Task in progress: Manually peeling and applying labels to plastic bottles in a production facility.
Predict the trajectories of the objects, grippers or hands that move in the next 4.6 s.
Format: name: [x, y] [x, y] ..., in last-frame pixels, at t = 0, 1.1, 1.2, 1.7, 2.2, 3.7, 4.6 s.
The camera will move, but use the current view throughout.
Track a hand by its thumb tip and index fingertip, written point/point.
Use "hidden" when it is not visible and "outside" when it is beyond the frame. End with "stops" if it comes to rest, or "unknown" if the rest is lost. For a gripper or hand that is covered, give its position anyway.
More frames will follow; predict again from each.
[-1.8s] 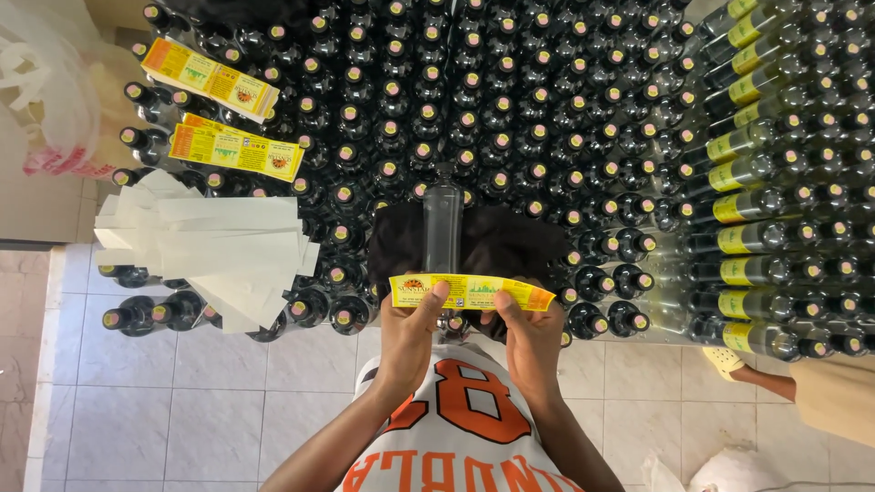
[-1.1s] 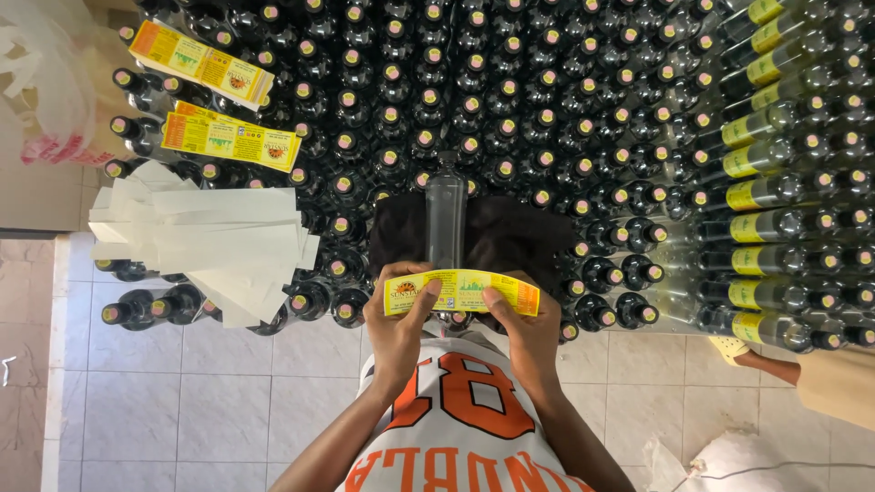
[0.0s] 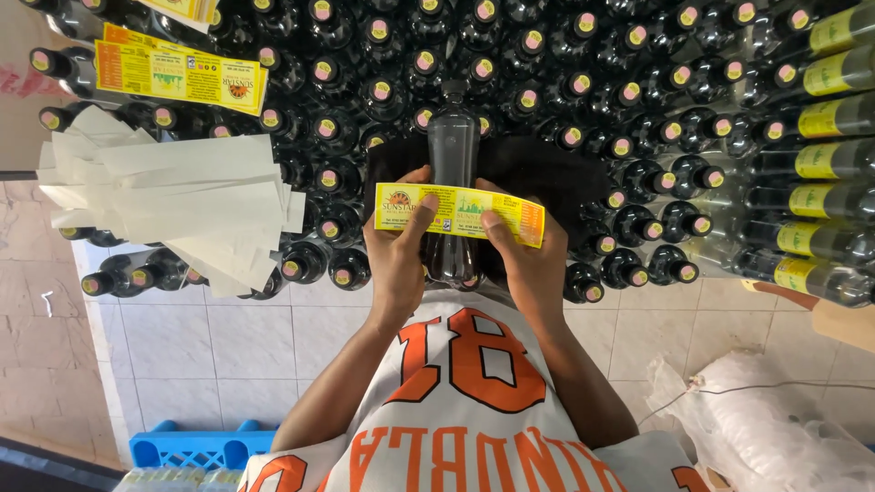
clear plastic bottle with black cap: [453, 184] [453, 184] [453, 184] [453, 184] [453, 184] [452, 180] [563, 213]
yellow printed label: [459, 213] [456, 182] [454, 183] [453, 185] [452, 186] [449, 182] [547, 265]
left hand: [437, 200]/[426, 175] [429, 175]/[424, 161] [427, 174]/[423, 161] [427, 176]/[421, 158] [426, 177]/[421, 161] [435, 178]/[422, 155] [526, 272]/[502, 202]
right hand: [476, 213]/[482, 190] [472, 183]/[483, 175] [470, 184]/[482, 176] [467, 180]/[476, 168] [469, 183]/[475, 167] [467, 183]/[483, 179] [487, 300]/[519, 230]

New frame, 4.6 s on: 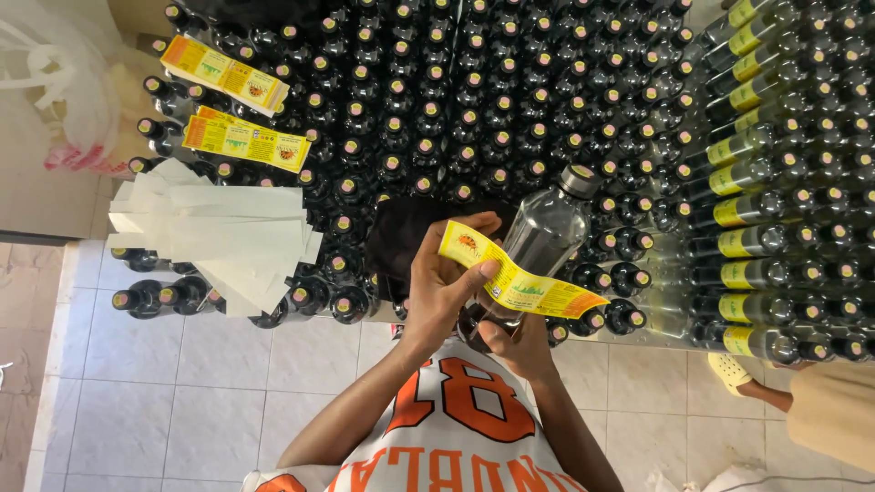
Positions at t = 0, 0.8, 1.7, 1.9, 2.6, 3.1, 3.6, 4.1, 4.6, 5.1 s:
clear plastic bottle with black cap: [530, 254] [502, 268] [466, 262] [473, 269] [489, 262] [500, 254] [508, 251] stops
yellow printed label: [517, 283] [502, 314] [479, 295] [483, 287] [499, 276] [505, 275] [508, 278] [511, 269] stops
left hand: [497, 265]/[480, 219] [454, 267]/[485, 256] [418, 237]/[483, 215] [444, 252]/[475, 223] [495, 280]/[458, 208] [510, 292]/[466, 205] [522, 290]/[473, 204] [533, 295]/[482, 214] [530, 271]/[479, 206] [531, 258]/[496, 206]
right hand: [470, 327]/[496, 269] [474, 305]/[498, 275] [461, 350]/[459, 304] [477, 339]/[473, 278] [480, 330]/[493, 272] [483, 327]/[487, 293] [485, 313]/[502, 278] [488, 304]/[521, 273] [497, 302]/[535, 267] [502, 300]/[541, 270]

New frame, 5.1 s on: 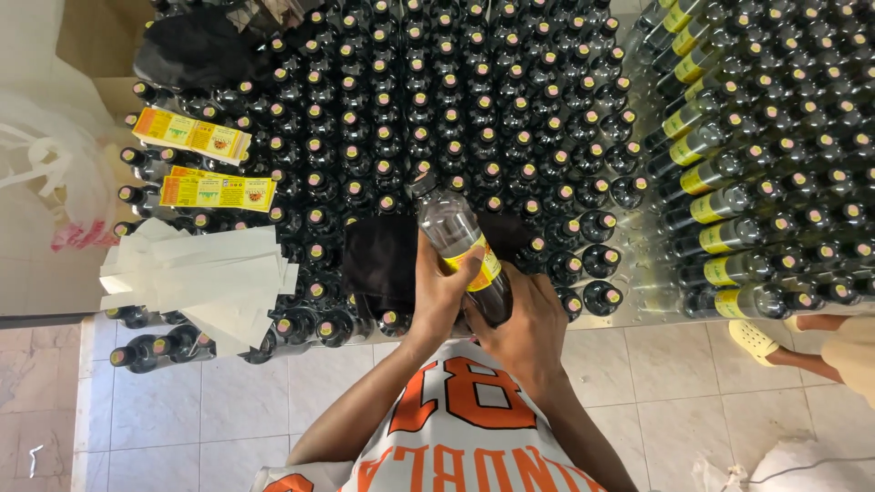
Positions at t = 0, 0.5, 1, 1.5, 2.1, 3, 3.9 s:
clear plastic bottle with black cap: [462, 247] [547, 263] [731, 185] [697, 61] [686, 91] hidden hidden
yellow printed label: [472, 265] [539, 277] [695, 200] [681, 72] [670, 103] hidden hidden
clear plastic bottle with black cap: [628, 191] [628, 191] [628, 191] [628, 191] [628, 191] [651, 198] [421, 257]
left hand: [485, 254]/[448, 211] [559, 307]/[543, 242] [669, 256]/[672, 163] [462, 333]/[419, 297] [487, 314]/[462, 283] [460, 295]/[444, 263] [362, 303]/[348, 274]
right hand: [467, 299]/[499, 264] [546, 326]/[561, 275] [809, 150]/[806, 130] [700, 48]/[722, 27] [695, 69]/[720, 51] [620, 214]/[661, 183] [403, 218]/[437, 198]

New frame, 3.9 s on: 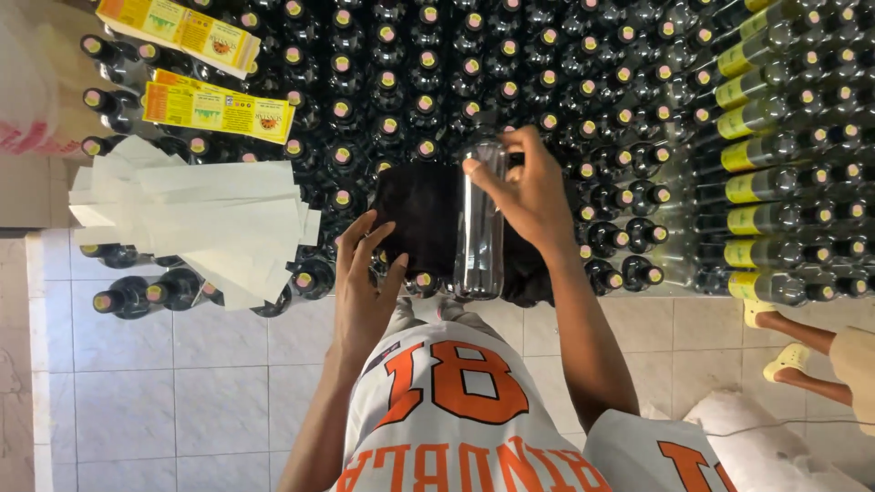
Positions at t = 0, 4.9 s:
left hand: [406, 258]/[394, 224] [290, 133]/[286, 122]
right hand: [467, 165]/[501, 144] [732, 318]/[727, 288]

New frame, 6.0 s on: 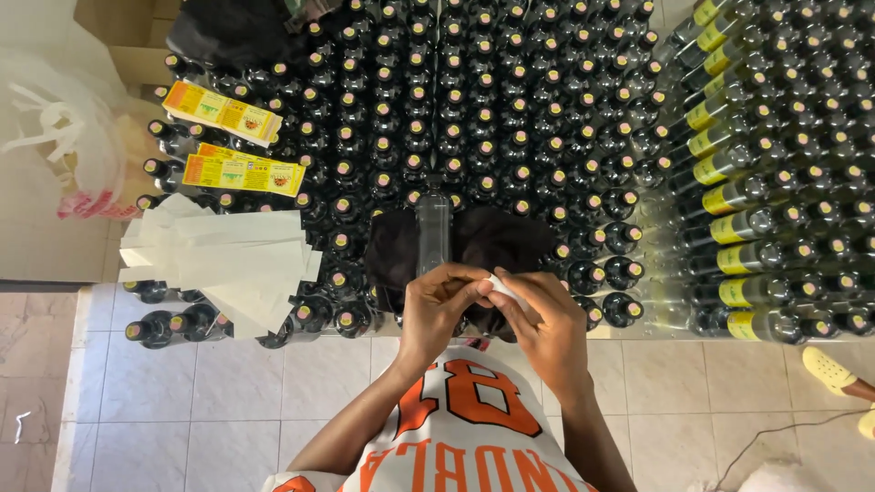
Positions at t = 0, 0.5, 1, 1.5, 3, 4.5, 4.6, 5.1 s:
yellow printed label: [506, 290] [527, 282] [516, 272] [514, 274] [496, 263] [432, 293] [432, 291] [444, 296]
white label backing strip: [506, 290] [525, 283] [512, 273] [516, 287] [474, 281] [232, 227] stops
left hand: [489, 285]/[490, 273] [512, 310]/[495, 251] [504, 281]/[496, 266] [511, 278]/[505, 276] [445, 251]/[471, 253] [408, 282]/[418, 271] [408, 288]/[412, 277] [410, 288]/[408, 283]
right hand: [490, 295]/[499, 274] [572, 262]/[579, 252] [507, 284]/[521, 261] [523, 279]/[526, 271] [484, 283]/[478, 276] [498, 307]/[467, 310] [508, 297]/[490, 282] [471, 299]/[478, 287]

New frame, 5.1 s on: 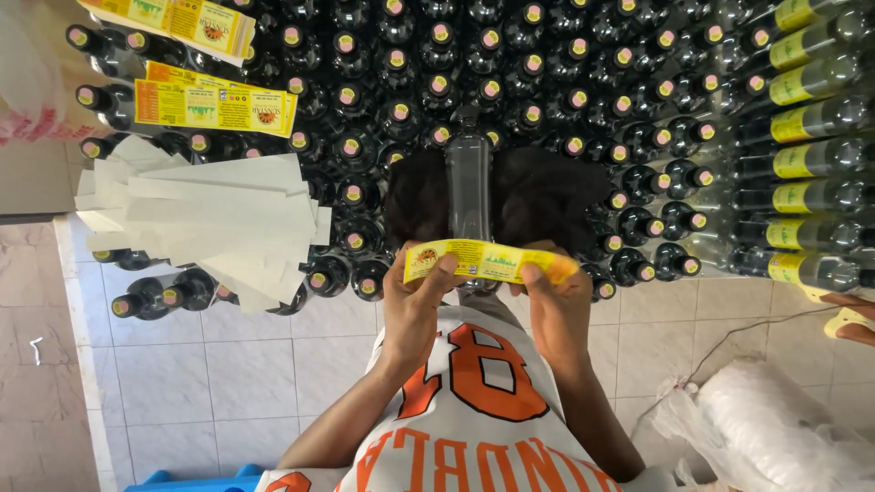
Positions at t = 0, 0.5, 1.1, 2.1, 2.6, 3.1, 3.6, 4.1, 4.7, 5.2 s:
clear plastic bottle with black cap: [469, 202] [469, 202] [469, 202] [469, 202] [469, 202] [469, 202] [501, 192] [629, 222] [591, 229] [549, 245]
yellow printed label: [489, 262] [480, 224] [480, 192] [476, 190] [476, 190] [479, 190] [513, 204] [625, 262] [595, 292] [575, 328]
left hand: [453, 259]/[446, 247] [440, 221]/[434, 223] [437, 193]/[435, 190] [436, 190]/[433, 191] [438, 188]/[432, 196] [442, 190]/[434, 200] [472, 198]/[457, 216] [598, 259]/[575, 238] [568, 268]/[581, 250] [521, 267]/[558, 208]
right hand: [521, 266]/[526, 248] [513, 220]/[520, 214] [503, 185]/[516, 190] [503, 185]/[513, 186] [499, 183]/[510, 186] [500, 183]/[510, 189] [547, 208]/[552, 192] [547, 310]/[571, 247] [542, 288]/[590, 227] [531, 292]/[566, 254]

